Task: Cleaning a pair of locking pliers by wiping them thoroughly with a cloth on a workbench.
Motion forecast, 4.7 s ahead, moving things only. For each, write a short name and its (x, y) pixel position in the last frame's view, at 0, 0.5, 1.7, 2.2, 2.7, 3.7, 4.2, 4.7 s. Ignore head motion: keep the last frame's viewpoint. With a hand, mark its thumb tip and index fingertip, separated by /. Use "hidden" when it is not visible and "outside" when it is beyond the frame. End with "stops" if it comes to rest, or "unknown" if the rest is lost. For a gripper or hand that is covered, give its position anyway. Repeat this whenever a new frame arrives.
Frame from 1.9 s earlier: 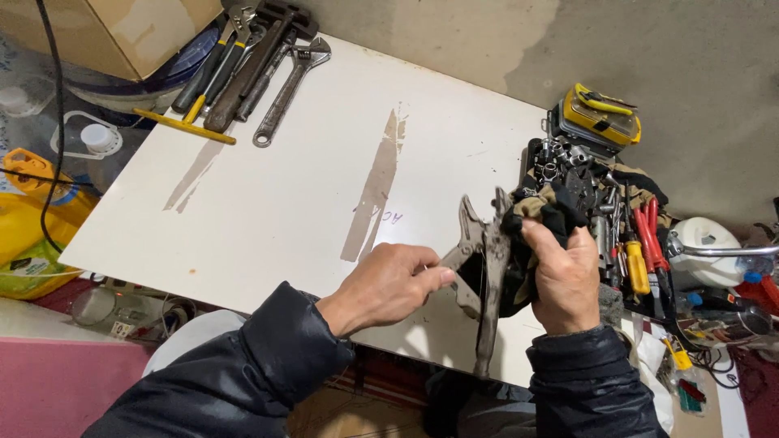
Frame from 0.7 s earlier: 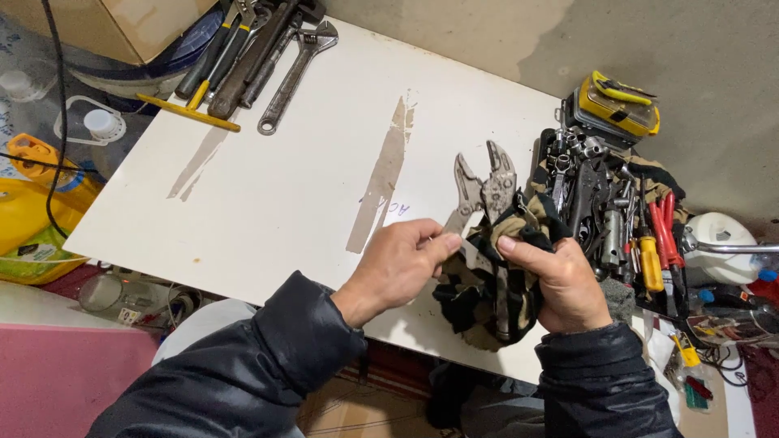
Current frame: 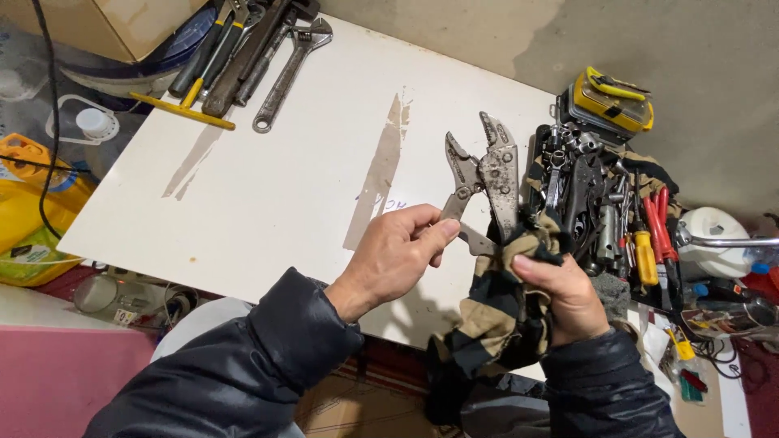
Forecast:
steel locking pliers: (497, 195) (476, 183) (454, 162) (442, 155) (444, 158) (471, 184) stops
black and tan cloth: (502, 298) (515, 255) (508, 263) (458, 290) (538, 244) (489, 234) (500, 254) (501, 276)
left hand: (453, 222)/(451, 248) (437, 208)/(436, 235) (422, 196)/(422, 224) (411, 185)/(394, 221) (407, 187)/(408, 218) (437, 211)/(430, 244) stops
right hand: (513, 260)/(508, 256) (487, 265)/(491, 242) (505, 226)/(501, 238) (455, 296)/(484, 270) (547, 248)/(532, 215) (477, 251)/(491, 219) (464, 259)/(473, 248) (491, 247)/(488, 221)

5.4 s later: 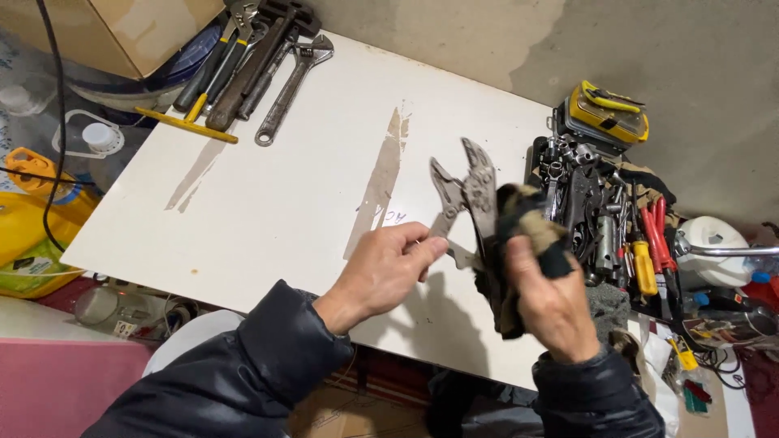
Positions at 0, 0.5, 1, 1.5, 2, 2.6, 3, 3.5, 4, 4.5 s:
steel locking pliers: (482, 213) (493, 228) (492, 241) (488, 258) (494, 265) (496, 275) (475, 206) (479, 210) stops
black and tan cloth: (521, 246) (524, 250) (522, 237) (521, 239) (524, 241) (532, 246) (485, 278) (483, 287) stops
left hand: (441, 239)/(433, 267) (453, 254)/(444, 277) (454, 266)/(442, 287) (453, 276)/(442, 296) (454, 284)/(443, 301) (455, 287)/(443, 305) (439, 235)/(433, 256) (440, 241)/(435, 262) stops
right hand: (509, 241)/(498, 224) (529, 225)/(511, 226) (531, 219)/(519, 213) (519, 220)/(520, 218) (522, 213)/(526, 220) (534, 216)/(538, 223) (471, 261)/(474, 271) (475, 258)/(472, 250) (466, 256)/(462, 235) (466, 248)/(465, 250)

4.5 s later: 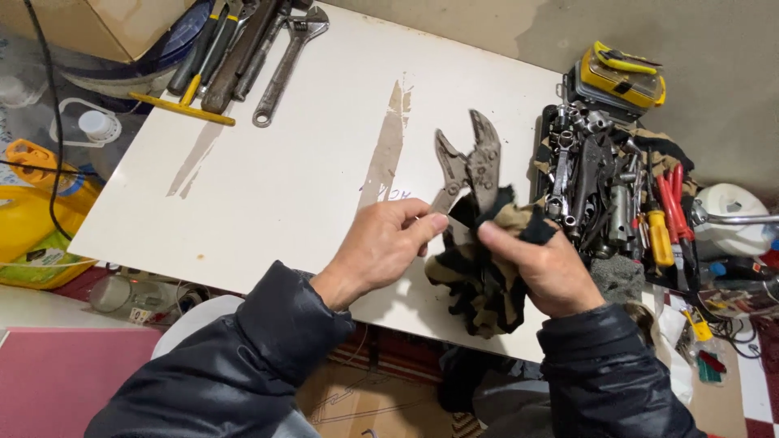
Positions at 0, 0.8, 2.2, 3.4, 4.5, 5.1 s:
steel locking pliers: (484, 189) (455, 164) (471, 178) (479, 217) (493, 225) (493, 236)
black and tan cloth: (487, 265) (442, 260) (491, 225) (505, 214) (521, 229) (523, 221)
left hand: (443, 213)/(442, 238) (415, 187)/(409, 225) (429, 209)/(424, 237) (447, 239)/(439, 261) (455, 245)/(450, 263) (456, 255)/(452, 274)
right hand: (472, 223)/(471, 225) (459, 298)/(474, 262) (483, 231)/(498, 208) (508, 188)/(508, 160) (525, 176)/(515, 200) (544, 173)/(530, 188)

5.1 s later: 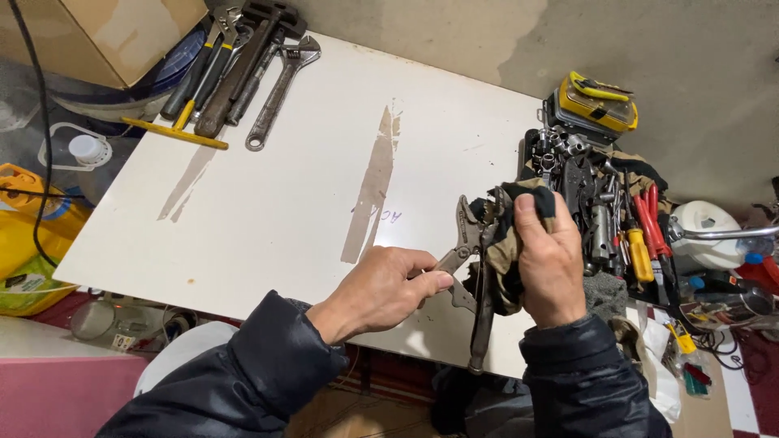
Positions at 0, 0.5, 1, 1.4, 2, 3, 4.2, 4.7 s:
steel locking pliers: (481, 255) (477, 263) (482, 267) (487, 271) (475, 291) (465, 209) (471, 196) (410, 212)
black and tan cloth: (509, 241) (510, 242) (511, 245) (522, 241) (486, 247) (485, 295) (482, 288) (442, 276)
left hand: (446, 275)/(442, 292) (442, 283)/(438, 299) (444, 286)/(436, 305) (446, 293)/(437, 310) (444, 299)/(427, 312) (432, 233)/(425, 265) (433, 224)/(416, 257) (447, 206)/(416, 265)
right hand: (526, 196)/(514, 209) (501, 221)/(503, 194) (513, 227)/(516, 204) (509, 226)/(511, 204) (480, 248)/(464, 235) (464, 268)/(476, 273) (461, 268)/(473, 270) (455, 251)/(449, 218)

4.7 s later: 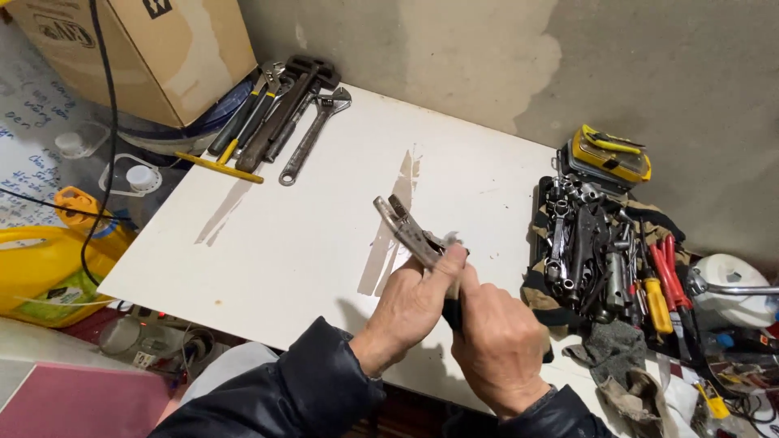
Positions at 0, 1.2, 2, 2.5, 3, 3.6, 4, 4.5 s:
steel locking pliers: (426, 249) (399, 213) (442, 227) (439, 222) (462, 240) stops
black and tan cloth: (454, 311) (547, 294) (474, 297) (489, 310) (477, 299) (510, 281) (486, 257) (483, 272)
left hand: (461, 245)/(430, 300) (396, 180)/(409, 225) (431, 214)/(427, 256) (420, 212)/(416, 252) (449, 236)/(422, 270) (454, 243)/(425, 276) (453, 244)/(455, 268) (454, 246)/(444, 277)
right hand: (467, 289)/(463, 256) (554, 291)/(543, 271) (465, 310)/(470, 305) (485, 296)/(491, 330) (463, 293)/(468, 302) (519, 249)/(520, 246) (475, 276)/(490, 259) (479, 281)/(479, 252)

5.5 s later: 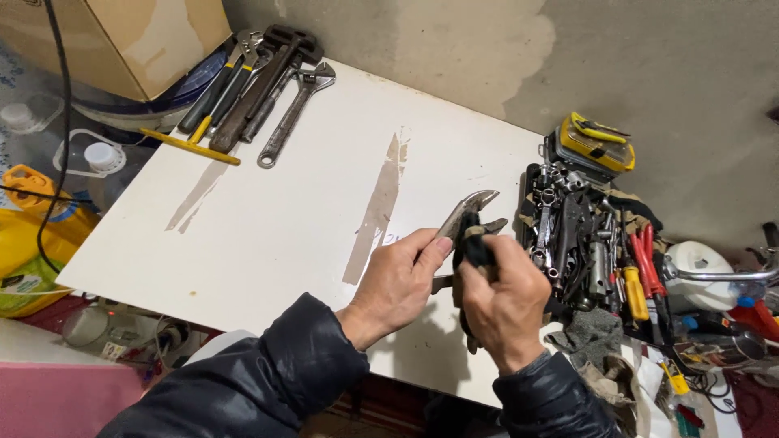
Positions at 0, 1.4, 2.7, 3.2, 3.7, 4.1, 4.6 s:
steel locking pliers: (452, 235) (449, 240) (451, 239) (456, 234) (448, 225) (446, 226) (431, 208)
black and tan cloth: (475, 253) (469, 275) (479, 309) (480, 296) (496, 320) (487, 310) (487, 323)
left hand: (443, 240)/(451, 254) (434, 241)/(442, 251) (436, 235)/(439, 256) (440, 231)/(443, 250) (430, 218)/(436, 238) (429, 221)/(435, 244) (409, 203)/(419, 222)
right hand: (468, 262)/(472, 249) (467, 275)/(466, 264) (478, 289)/(475, 261) (468, 291)/(462, 278) (493, 326)/(499, 307) (477, 305)/(489, 300) (478, 301)/(467, 290)

